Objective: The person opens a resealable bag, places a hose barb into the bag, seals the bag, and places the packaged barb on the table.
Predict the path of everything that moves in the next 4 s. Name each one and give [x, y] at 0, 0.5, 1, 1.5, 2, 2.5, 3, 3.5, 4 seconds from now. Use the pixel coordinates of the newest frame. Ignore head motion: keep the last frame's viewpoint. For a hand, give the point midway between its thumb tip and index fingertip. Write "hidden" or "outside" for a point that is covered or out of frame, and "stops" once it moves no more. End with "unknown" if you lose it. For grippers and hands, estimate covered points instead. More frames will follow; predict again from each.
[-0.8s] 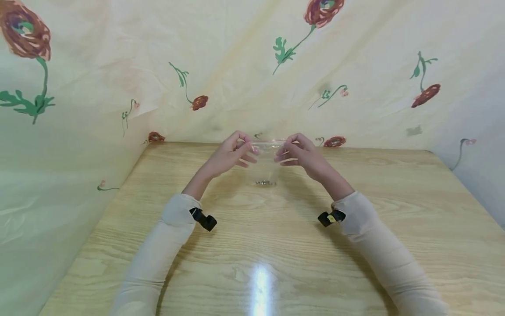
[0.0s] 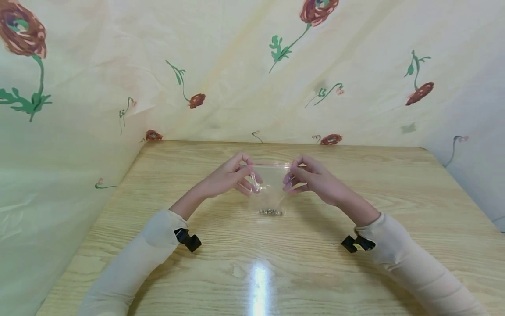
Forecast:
left hand: [261, 168] [264, 167] [266, 168] [267, 164] [264, 162] [264, 164] [263, 164] [258, 162] [252, 162]
right hand: [299, 170] [299, 170] [294, 171] [291, 167] [286, 165] [285, 166] [288, 165] [290, 164] [293, 164]

